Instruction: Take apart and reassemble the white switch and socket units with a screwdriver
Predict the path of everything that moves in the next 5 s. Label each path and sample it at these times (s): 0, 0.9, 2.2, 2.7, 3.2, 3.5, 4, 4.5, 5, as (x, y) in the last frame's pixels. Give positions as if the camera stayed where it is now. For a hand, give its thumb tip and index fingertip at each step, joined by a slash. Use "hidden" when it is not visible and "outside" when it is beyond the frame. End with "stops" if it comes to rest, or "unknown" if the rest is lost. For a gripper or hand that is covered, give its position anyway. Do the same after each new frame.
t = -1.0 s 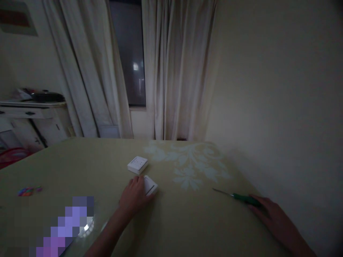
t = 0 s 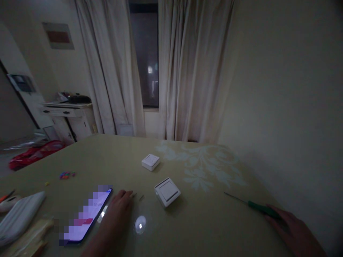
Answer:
white square switch frame: (168, 191) (168, 191) (194, 221) (216, 197) (222, 203) stops
white switch back box: (168, 197) (168, 197) (194, 230) stops
black switch mechanism plate: (168, 191) (168, 191) (194, 223) stops
white switch rocker: (166, 188) (166, 188) (193, 217) (188, 219) stops
white switch rocker: (170, 193) (170, 193) (195, 227) (196, 220) (196, 220) (196, 220) (196, 222) (198, 220) (198, 219)
small metal screw: (141, 198) (141, 198) (141, 198) hidden hidden hidden (160, 186) stops
small metal screw: (134, 195) (135, 195) (135, 195) (135, 195) (135, 195) (135, 195) (136, 190) (138, 186) (142, 187)
left hand: (129, 198)/(134, 194) (120, 202)/(119, 191) (186, 244)/(185, 200) (160, 233)/(162, 205) (134, 237)/(144, 231) (148, 204)/(156, 205) (148, 191)/(152, 189) (144, 196)/(136, 184) (152, 189)/(153, 187)

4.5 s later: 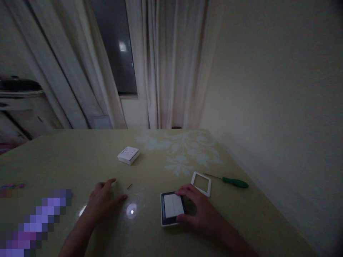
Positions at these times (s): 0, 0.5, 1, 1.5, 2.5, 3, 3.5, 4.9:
black switch mechanism plate: (173, 208) (173, 208) (173, 207) (178, 201) (170, 214) (169, 210) (170, 211) (165, 210)
white switch rocker: (169, 206) (169, 206) (170, 204) (174, 198) (172, 215) (173, 209) (173, 210) (168, 215)
white switch rocker: (177, 205) (177, 205) (178, 204) (183, 200) (179, 215) (178, 211) (179, 212) hidden
small metal screw: (113, 184) (118, 185) (122, 187) (127, 188) stops
left hand: (122, 193)/(114, 181) (131, 183)/(133, 181) (136, 182)/(137, 177) (166, 200)/(165, 181) (162, 213)/(171, 193) (168, 203)/(174, 195) (167, 209)/(175, 195) (163, 202)/(176, 194)
right hand: (176, 224)/(174, 196) (176, 221)/(175, 195) (175, 221)/(175, 193) (180, 215)/(181, 189) (171, 249)/(172, 190) (172, 232)/(168, 190) (170, 244)/(167, 188) (157, 244)/(162, 197)

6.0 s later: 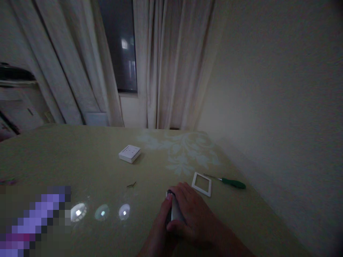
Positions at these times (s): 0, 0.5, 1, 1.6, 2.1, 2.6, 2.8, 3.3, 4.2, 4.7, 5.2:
green-handled screwdriver: (226, 181) (226, 181) (226, 181) (226, 181) (226, 181) (226, 181) (226, 181) (224, 179) (206, 211) (205, 212) (204, 213)
black switch mechanism plate: (173, 206) (171, 204) (171, 204) (177, 199) (183, 207) (181, 211) (181, 210) (171, 201) (153, 195) (153, 201) (153, 199)
white switch rocker: (175, 211) (173, 210) (171, 195) (174, 193) (178, 200) (175, 205) (174, 204) (164, 197) (147, 199) (149, 207) (149, 204)
white switch rocker: hidden hidden (173, 206) (176, 206) (179, 215) (178, 221) (177, 219) (175, 207) (163, 200) (159, 199) (160, 196)
left hand: (172, 197)/(184, 194) (170, 196)/(178, 191) (163, 189)/(175, 189) (170, 191)/(169, 181) (188, 230)/(175, 186) (179, 233)/(175, 192) (181, 230)/(174, 191) (175, 199)/(170, 189) (161, 191)/(157, 183) (163, 197)/(161, 190) (167, 195)/(164, 190)
right hand: (165, 239)/(166, 195) (162, 226)/(166, 199) (169, 240)/(170, 178) (172, 222)/(181, 179) (177, 238)/(180, 185) (172, 238)/(174, 188) (172, 239)/(173, 190) (219, 179)/(217, 169) (214, 218)/(200, 201) unknown

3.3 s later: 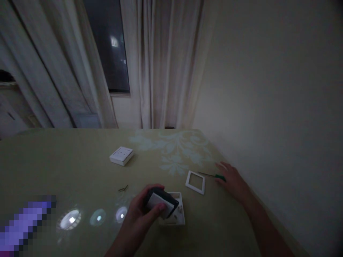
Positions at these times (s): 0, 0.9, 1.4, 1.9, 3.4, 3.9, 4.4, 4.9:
green-handled screwdriver: (218, 176) (196, 211) (194, 213) (192, 215) hidden (192, 216) (197, 211) (196, 208)
black switch mechanism plate: (162, 203) (143, 199) (143, 205) (144, 203) (143, 201) (144, 200) (146, 207) (134, 194)
white switch rocker: (155, 200) (137, 203) (138, 212) (140, 208) (138, 207) (139, 207) (139, 208) (126, 195)
white switch rocker: (167, 209) (154, 203) (149, 202) (151, 199) (149, 197) (151, 198) (153, 214) (139, 198)
left hand: (166, 201)/(162, 190) (151, 194)/(148, 186) (153, 200)/(152, 192) (158, 197)/(156, 192) (153, 196)/(154, 190) (155, 196)/(155, 191) (154, 199)/(156, 195) (135, 186)/(138, 182)
right hand: (213, 176)/(211, 166) (205, 218)/(191, 202) unknown

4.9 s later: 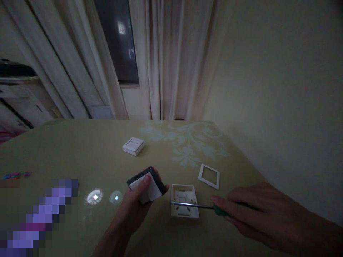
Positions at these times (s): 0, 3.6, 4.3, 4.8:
green-handled screwdriver: (217, 209) (198, 231) (191, 217) (184, 217)
black switch mechanism plate: (147, 186) (154, 192) (148, 189) (148, 185)
white switch rocker: (139, 186) (183, 170) stops
white switch rocker: (153, 190) (159, 198) (154, 195) (153, 191)
left hand: (148, 178)/(150, 174) (160, 179)/(155, 168) (146, 176)/(151, 171) (144, 171)/(148, 168)
right hand: (235, 216)/(214, 203) (198, 240)/(189, 214) (190, 224)/(183, 221) (181, 222)/(175, 218)

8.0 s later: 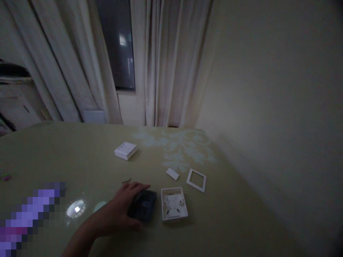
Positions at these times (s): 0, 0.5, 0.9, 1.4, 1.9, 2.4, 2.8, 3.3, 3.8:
green-handled screwdriver: hidden hidden (233, 196) (208, 208) (217, 212) stops
black switch mechanism plate: (143, 206) (138, 185) (144, 183) (157, 193) (169, 201) (166, 194) (167, 195) (166, 198) (172, 197)
left hand: (140, 222)/(149, 187) (135, 179)/(141, 191) (135, 175)/(148, 186) (157, 196)/(153, 173) (165, 204)/(156, 179) (166, 192)/(165, 191) (167, 194)/(165, 191) (166, 193)/(163, 194) (153, 194)/(156, 196)

